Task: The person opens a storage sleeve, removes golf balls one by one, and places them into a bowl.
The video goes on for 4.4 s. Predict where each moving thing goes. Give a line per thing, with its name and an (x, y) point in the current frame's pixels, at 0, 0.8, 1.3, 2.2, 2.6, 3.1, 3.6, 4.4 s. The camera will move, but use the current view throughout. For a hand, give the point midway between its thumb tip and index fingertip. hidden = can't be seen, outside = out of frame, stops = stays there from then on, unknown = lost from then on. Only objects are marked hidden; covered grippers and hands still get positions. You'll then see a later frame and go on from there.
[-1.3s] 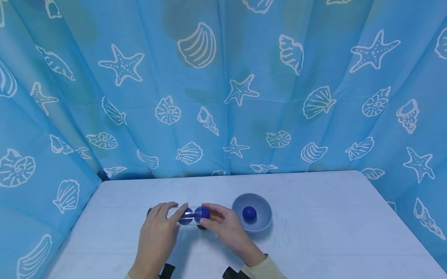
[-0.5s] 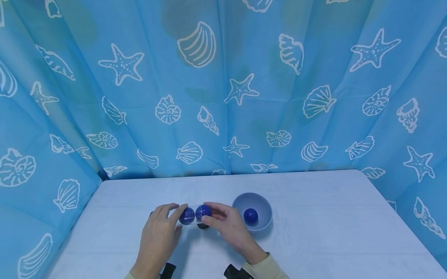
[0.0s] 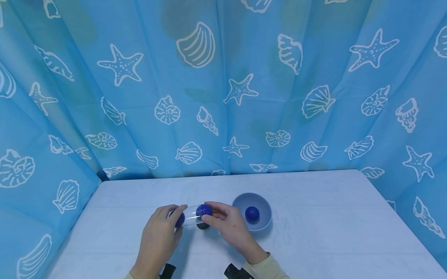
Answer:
blue golf ball: (204, 212) (209, 209) (214, 206) (223, 202) (228, 201) (233, 201) (237, 203) (240, 205)
right hand: (208, 205) (212, 201) (216, 199) (225, 197) (230, 196) (235, 196) (239, 198) (242, 200)

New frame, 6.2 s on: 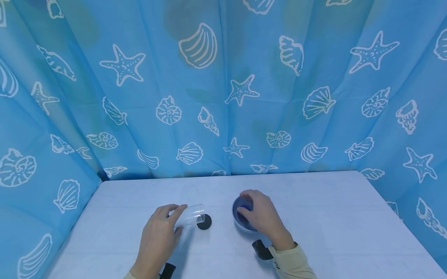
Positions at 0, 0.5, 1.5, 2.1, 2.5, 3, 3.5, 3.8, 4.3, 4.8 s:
blue golf ball: hidden hidden hidden hidden hidden hidden hidden hidden (193, 218) (203, 217)
right hand: (242, 198) (238, 194) (226, 196) (217, 199) (212, 202) (209, 205) (208, 207) stops

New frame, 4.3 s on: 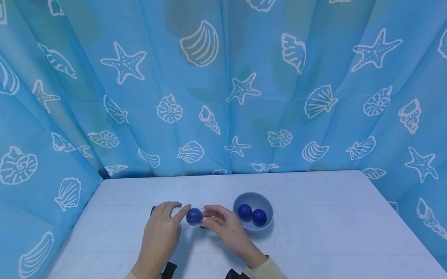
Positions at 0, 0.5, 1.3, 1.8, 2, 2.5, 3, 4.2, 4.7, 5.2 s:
blue golf ball: (194, 216) (205, 216) (208, 212) (211, 210) (214, 207) (223, 202) (230, 199) (243, 197) (246, 198) (249, 200)
right hand: (208, 208) (209, 208) (212, 205) (214, 202) (217, 200) (225, 196) (232, 194) (244, 192) (247, 193) (251, 194)

